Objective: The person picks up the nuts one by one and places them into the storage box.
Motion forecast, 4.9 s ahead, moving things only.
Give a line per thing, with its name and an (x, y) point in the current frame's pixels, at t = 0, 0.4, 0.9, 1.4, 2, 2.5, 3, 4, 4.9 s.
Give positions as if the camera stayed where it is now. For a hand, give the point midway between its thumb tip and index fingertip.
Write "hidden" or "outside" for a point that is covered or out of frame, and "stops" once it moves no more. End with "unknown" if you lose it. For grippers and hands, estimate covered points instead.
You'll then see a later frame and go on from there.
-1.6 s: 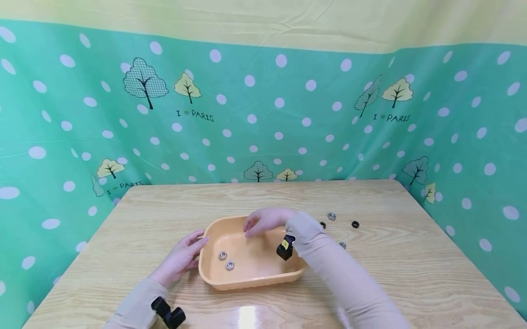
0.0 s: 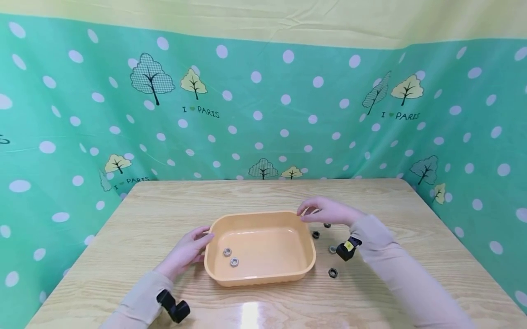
right hand: (297, 220) (311, 221) (331, 221) (343, 218) (355, 221) (359, 221) (358, 222) (357, 225) (360, 227)

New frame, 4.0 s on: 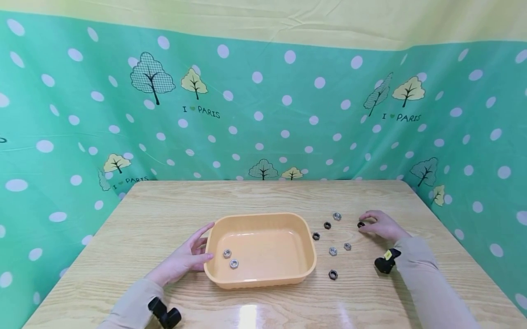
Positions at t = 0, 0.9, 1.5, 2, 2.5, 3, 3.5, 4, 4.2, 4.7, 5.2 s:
black hex nut: (361, 225) (360, 224) (361, 224) (361, 223) (361, 221) (362, 219) (360, 217) (355, 215) (353, 214) (345, 214) (334, 214)
right hand: (357, 227) (360, 228) (361, 228) (361, 228) (361, 225) (361, 223) (358, 219) (353, 218) (351, 217) (344, 216) (333, 218)

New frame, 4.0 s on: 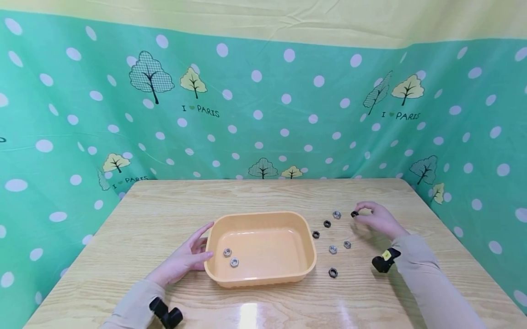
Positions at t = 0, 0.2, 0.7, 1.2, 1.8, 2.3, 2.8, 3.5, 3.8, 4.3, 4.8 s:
black hex nut: (355, 214) (352, 213) (345, 212) (334, 213) (323, 214) (310, 211) (292, 209) (276, 211) (267, 210) (264, 213) (261, 214)
right hand: (352, 216) (350, 216) (344, 215) (333, 216) (322, 217) (308, 215) (290, 213) (273, 213) (265, 213) (261, 217) (258, 217)

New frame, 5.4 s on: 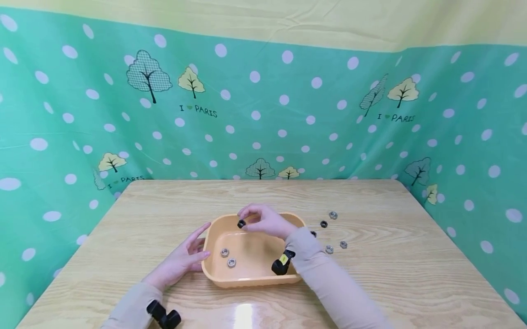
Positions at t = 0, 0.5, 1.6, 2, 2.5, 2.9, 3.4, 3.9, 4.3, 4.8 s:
black hex nut: (241, 224) (239, 241) (241, 249) stops
right hand: (238, 230) (236, 245) (239, 253) (240, 255) (240, 256) (239, 255) (237, 249) (235, 239) (240, 231) (258, 220)

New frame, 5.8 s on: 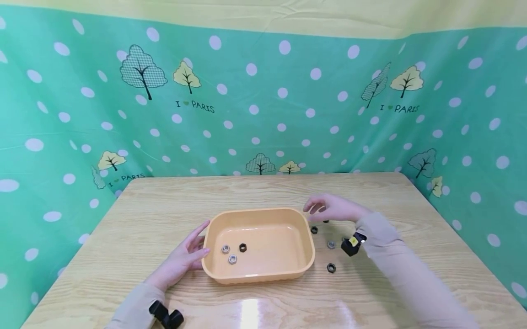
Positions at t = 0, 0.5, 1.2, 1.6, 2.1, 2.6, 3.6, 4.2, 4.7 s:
right hand: (304, 218) (325, 226) (341, 235) (343, 239) (343, 244) stops

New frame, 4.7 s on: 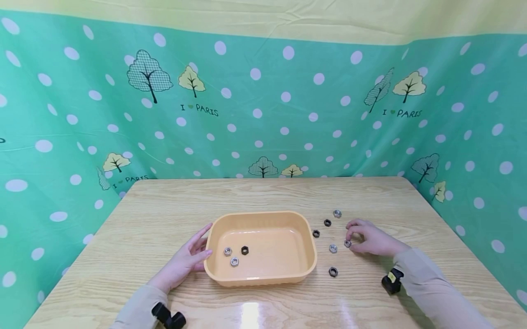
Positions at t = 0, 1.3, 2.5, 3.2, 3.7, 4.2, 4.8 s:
silver hex nut: hidden (348, 240) (348, 233) (344, 231) (340, 228) (335, 223) (325, 219)

